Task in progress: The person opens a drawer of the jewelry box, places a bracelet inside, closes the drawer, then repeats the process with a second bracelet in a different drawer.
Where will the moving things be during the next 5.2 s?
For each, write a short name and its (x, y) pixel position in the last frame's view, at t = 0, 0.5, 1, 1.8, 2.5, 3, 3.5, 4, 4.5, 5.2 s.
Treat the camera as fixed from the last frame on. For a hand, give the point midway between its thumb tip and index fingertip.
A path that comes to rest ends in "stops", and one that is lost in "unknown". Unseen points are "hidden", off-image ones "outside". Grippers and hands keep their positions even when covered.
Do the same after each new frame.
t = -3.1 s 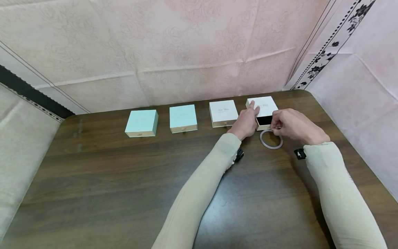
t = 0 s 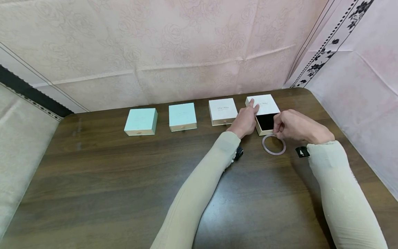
right hand: (277, 136) (277, 137) (278, 138) (277, 138) (275, 142) (274, 150) (274, 158) (280, 163) (278, 160) (280, 160)

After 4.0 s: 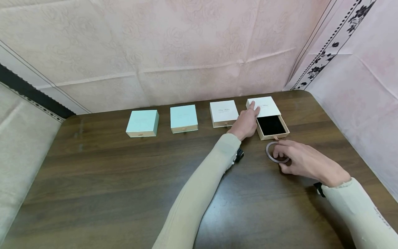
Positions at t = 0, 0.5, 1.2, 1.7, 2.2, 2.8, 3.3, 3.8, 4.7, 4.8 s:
pale lavender bangle bracelet: (278, 152) (279, 151) (279, 150) (281, 149) (283, 146) (282, 142) (281, 137) (279, 132) (274, 127) (274, 127)
right hand: (281, 165) (279, 162) (281, 161) (283, 161) (286, 158) (285, 154) (285, 149) (282, 143) (278, 138) (277, 137)

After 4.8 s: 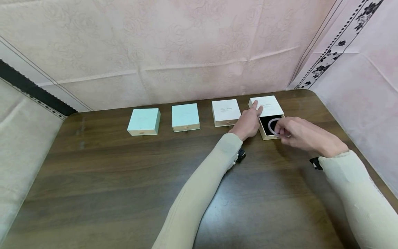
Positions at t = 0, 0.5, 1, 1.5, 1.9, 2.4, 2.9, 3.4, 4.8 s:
right hand: (280, 137) (278, 135) (276, 132) (273, 131) (272, 131) (272, 132) (275, 134) (280, 142) (283, 141)

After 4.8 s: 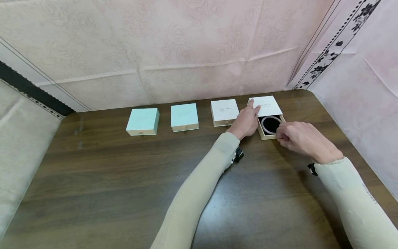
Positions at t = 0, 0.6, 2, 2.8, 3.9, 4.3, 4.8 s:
right hand: (282, 141) (281, 140) (282, 137) (281, 135) (280, 134) stops

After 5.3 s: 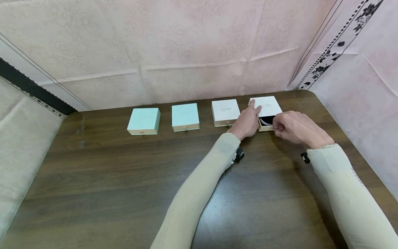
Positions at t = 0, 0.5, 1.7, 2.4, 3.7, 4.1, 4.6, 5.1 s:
right hand: (280, 132) (278, 131) (278, 128) (277, 127) (273, 124) (272, 122) (270, 121) (266, 122)

